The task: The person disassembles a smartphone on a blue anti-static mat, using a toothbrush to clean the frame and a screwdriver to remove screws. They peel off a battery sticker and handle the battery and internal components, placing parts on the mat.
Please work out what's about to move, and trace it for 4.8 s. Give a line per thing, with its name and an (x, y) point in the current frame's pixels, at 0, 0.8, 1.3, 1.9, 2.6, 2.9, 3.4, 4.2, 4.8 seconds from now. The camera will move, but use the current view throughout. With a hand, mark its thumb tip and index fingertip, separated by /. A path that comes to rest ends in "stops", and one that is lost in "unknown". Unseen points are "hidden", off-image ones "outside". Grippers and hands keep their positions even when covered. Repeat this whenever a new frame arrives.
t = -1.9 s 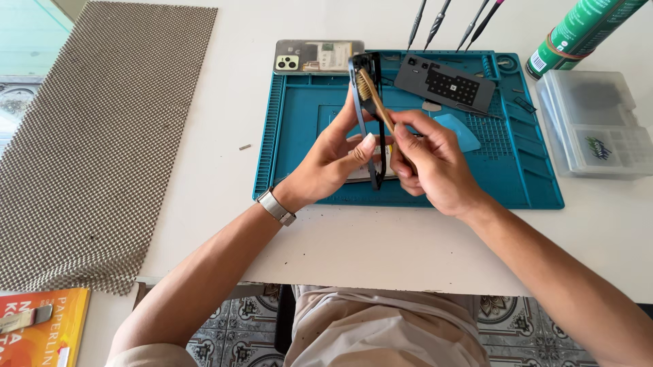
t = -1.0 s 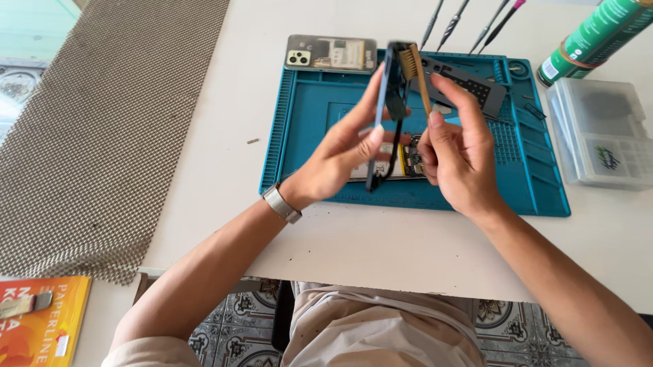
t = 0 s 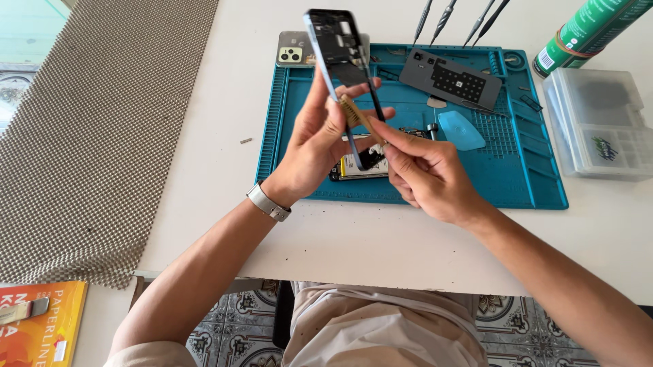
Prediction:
black smartphone midframe: (348, 84) (323, 61) (338, 65) (369, 87) (383, 99) (393, 110) (397, 117) (400, 120) (393, 116)
bamboo toothbrush: (375, 136) (403, 128) (402, 139) (424, 111) (449, 101) (450, 95) (448, 94) stops
left hand: (336, 105)/(331, 50) (286, 73)/(303, 39) (301, 83)/(317, 48) (336, 102)/(349, 55) (352, 123)/(375, 75) (366, 137)/(380, 79) (386, 153)/(384, 87) (393, 166)/(382, 85) (391, 158)/(382, 86)
right hand: (392, 153)/(373, 123) (410, 141)/(388, 117) (400, 147)/(407, 142) (422, 119)/(434, 113) (416, 125)/(414, 117) (416, 120)/(415, 119) (415, 121)/(416, 119) (412, 119)/(413, 121) (409, 119)/(410, 120)

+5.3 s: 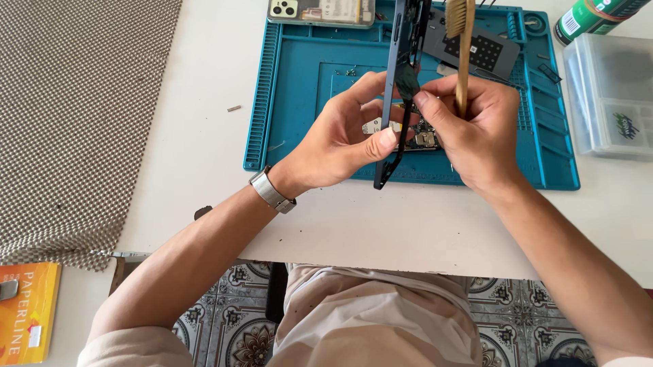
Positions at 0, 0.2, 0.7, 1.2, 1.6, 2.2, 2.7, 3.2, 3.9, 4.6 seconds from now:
black smartphone midframe: (401, 90) (401, 91) (406, 97) (397, 97) (395, 95) (349, 84) (347, 82) (364, 92) (371, 96) (373, 95)
bamboo toothbrush: (463, 63) (462, 63) (459, 65) (448, 69) (438, 65) (493, 91) (484, 90) stops
metal tweezers: hidden hidden hidden hidden hidden hidden (502, 80) (463, 87) (421, 104) (416, 106)
left hand: (397, 142)/(410, 84) (398, 149)/(409, 80) (400, 160)/(410, 81) (397, 149)/(409, 86) (400, 157)/(404, 76) (363, 116)/(365, 57) (348, 117)/(372, 56) (378, 149)/(380, 61) (390, 158)/(385, 63) (389, 147)/(383, 65)
right hand: (421, 96)/(419, 99) (421, 96)/(420, 98) (419, 98)/(418, 99) (414, 100)/(411, 104) (428, 81)/(414, 105) (483, 82)/(498, 85) (495, 81)/(495, 72) (440, 91)/(445, 54) (411, 101)/(413, 75) (409, 105)/(410, 83)

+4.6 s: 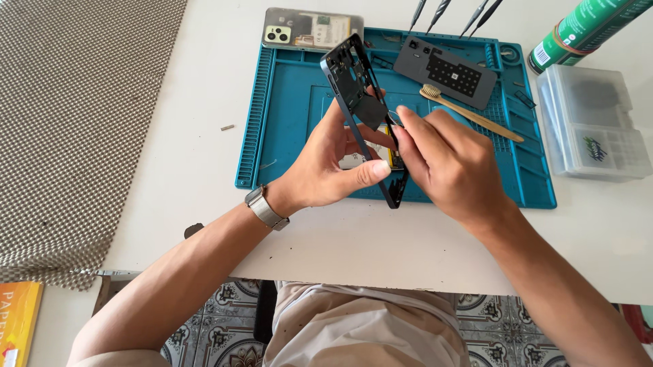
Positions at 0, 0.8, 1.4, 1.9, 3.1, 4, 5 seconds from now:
metal tweezers: (408, 131) (404, 134) (403, 133) (403, 126) (500, 93) (465, 100) (412, 135)
left hand: (384, 172)/(377, 92) (385, 179)/(379, 95) (385, 175)/(374, 92) (382, 168)/(369, 85) (341, 135)/(385, 96) (336, 139)/(391, 103) (377, 164)/(389, 90)
right hand: (402, 130)/(403, 110) (397, 132)/(398, 113) (401, 130)/(402, 115) (398, 127)/(400, 110) (480, 82)/(493, 81) (457, 91)/(455, 96) (402, 122)/(409, 108)

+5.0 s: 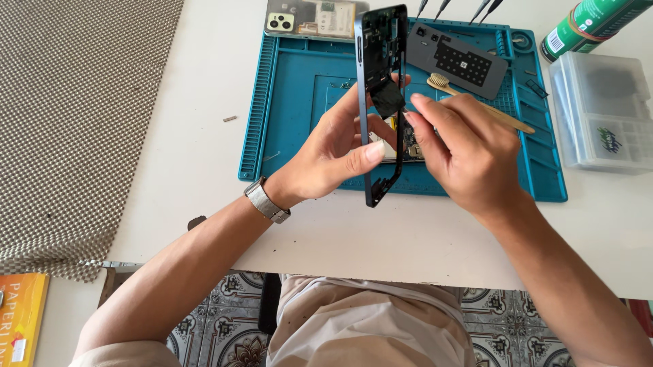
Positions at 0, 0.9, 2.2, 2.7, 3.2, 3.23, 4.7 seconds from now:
black smartphone midframe: (382, 106) (360, 95) (358, 98) (325, 73) (318, 71) (318, 73) (341, 64)
metal tweezers: (420, 125) (452, 129) (387, 165) (386, 176) (387, 179) (387, 179) (523, 92)
left hand: (384, 155)/(397, 78) (292, 66)/(419, 106) (305, 137)/(370, 82) (258, 65)/(378, 97) (253, 55)/(375, 107) (253, 55)/(374, 114) (280, 50)/(394, 80)
right hand: (410, 112)/(418, 96) (434, 119)/(444, 108) (371, 173)/(383, 158) (370, 182)/(383, 170) (369, 183)/(381, 167) (370, 181)/(382, 169) (515, 95)/(514, 93)

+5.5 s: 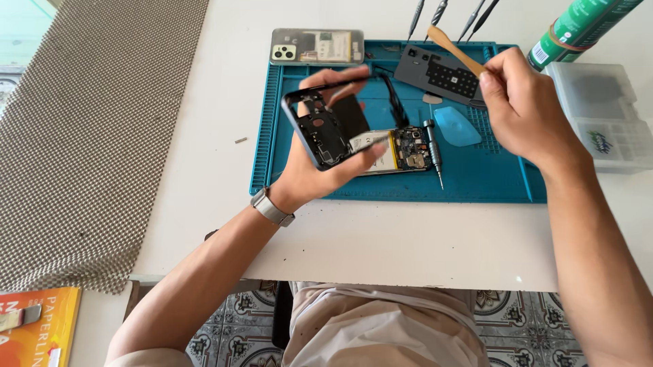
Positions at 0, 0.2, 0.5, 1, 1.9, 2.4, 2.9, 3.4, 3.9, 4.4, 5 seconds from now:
black smartphone midframe: (342, 116) (334, 112) (360, 130) (303, 98) (305, 91) (313, 94) (316, 90) (355, 115) (386, 145) (385, 147) (385, 140)
bamboo toothbrush: (475, 68) (441, 103) (436, 112) (369, 170) (379, 148) (377, 153) (376, 150) (415, 133) (396, 176) (382, 189) (397, 149)
left hand: (377, 153)/(340, 79) (372, 144)/(331, 76) (381, 168)/(368, 98) (255, 128)/(356, 105) (251, 105)/(357, 105) (258, 99)/(359, 101) (265, 93)/(366, 97) (320, 91)/(389, 98) (362, 117)/(409, 138) (362, 119)/(407, 135) (357, 111)/(412, 146)
right hand: (483, 75)/(490, 79) (446, 105)/(463, 122) (431, 114)/(458, 127) (368, 173)/(394, 179) (376, 154)/(408, 156) (373, 157)/(402, 156) (373, 158)/(400, 149) (415, 136)/(446, 134) (390, 184)/(430, 166) (374, 201)/(407, 177) (389, 160)/(434, 145)

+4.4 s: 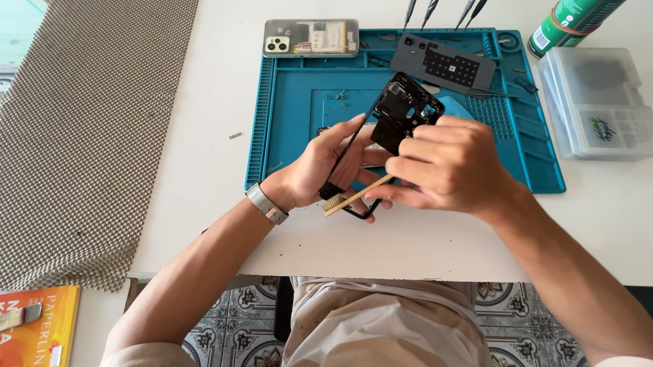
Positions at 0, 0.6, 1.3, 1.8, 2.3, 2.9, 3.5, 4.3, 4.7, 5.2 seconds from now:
black smartphone midframe: (380, 143) (380, 135) (375, 127) (365, 115) (349, 108) (339, 109) (350, 112) (363, 79) (345, 78) (359, 118)
bamboo toothbrush: (375, 185) (390, 145) (431, 100) (451, 79) (398, 127) (416, 134) (435, 111) (451, 64) (447, 88) (422, 158)
left hand: (356, 115)/(403, 130) (350, 107)/(408, 142) (341, 105)/(404, 120) (329, 101)/(392, 103) (300, 89)/(382, 101) (279, 83)/(373, 90) (295, 86)/(384, 107) (345, 129)/(360, 74) (355, 124)/(321, 41) (365, 152)/(354, 69)
right hand: (369, 198)/(402, 173) (384, 156)/(429, 140) (428, 108)/(462, 111) (444, 82)/(480, 97) (396, 134)/(422, 130) (415, 134)/(434, 131) (432, 108)/(454, 110) (456, 66)/(475, 93) (455, 88)/(469, 118) (415, 161)/(454, 150)

